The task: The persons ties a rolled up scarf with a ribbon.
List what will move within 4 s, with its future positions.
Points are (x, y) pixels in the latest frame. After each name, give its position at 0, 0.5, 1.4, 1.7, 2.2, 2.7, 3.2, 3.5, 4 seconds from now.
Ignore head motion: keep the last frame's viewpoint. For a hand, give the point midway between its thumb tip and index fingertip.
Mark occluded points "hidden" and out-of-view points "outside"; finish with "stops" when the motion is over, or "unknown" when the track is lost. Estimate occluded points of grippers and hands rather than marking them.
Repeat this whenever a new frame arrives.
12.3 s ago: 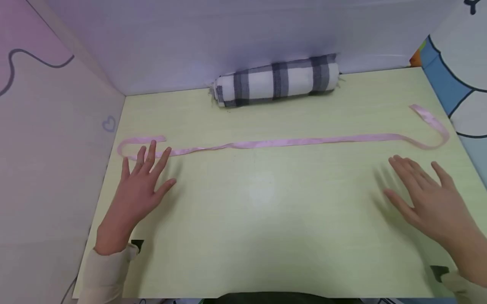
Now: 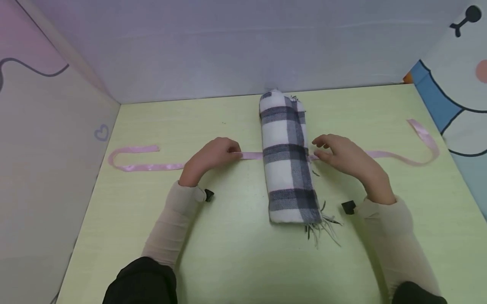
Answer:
pink satin ribbon: (257, 155) (258, 154) (258, 154) (258, 154) (258, 154) (259, 153) (259, 151) (259, 151) (269, 149)
left hand: (239, 156) (237, 154) (239, 155) (240, 153) (241, 154) (247, 150) (250, 149) (251, 150) (269, 150)
right hand: (312, 148) (318, 155) (320, 157) (321, 158) (326, 147) (323, 146) (321, 147) (315, 148) (297, 137)

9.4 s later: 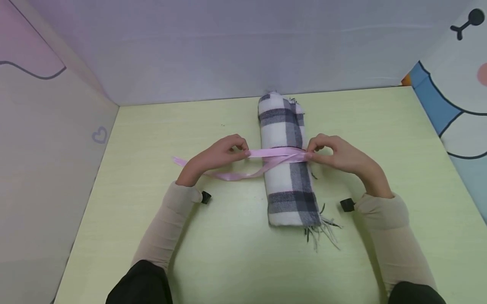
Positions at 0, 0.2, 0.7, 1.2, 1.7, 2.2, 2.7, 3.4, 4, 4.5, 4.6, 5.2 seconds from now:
left hand: (246, 156) (242, 156) (232, 158) (227, 148) (213, 147) (199, 146) (186, 148) (168, 148) (158, 149) (151, 143) (151, 144) (142, 135)
right hand: (306, 157) (309, 157) (317, 152) (323, 140) (336, 138) (350, 139) (358, 141) (370, 140) (380, 140) (382, 145) (386, 145) (388, 156)

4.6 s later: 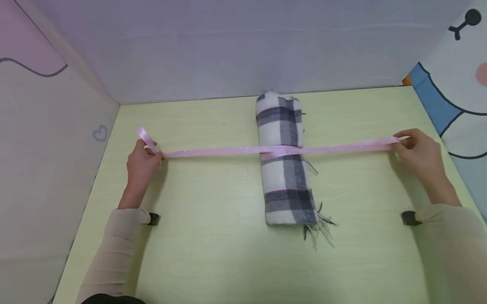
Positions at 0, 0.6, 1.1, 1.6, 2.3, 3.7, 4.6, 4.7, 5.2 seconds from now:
left hand: (155, 149) (144, 141) (145, 144) (143, 149) (155, 160) (214, 178) (251, 176) (251, 174) (250, 168)
right hand: (394, 139) (402, 151) (405, 155) (431, 149) (453, 151) (348, 174) (319, 170) stops

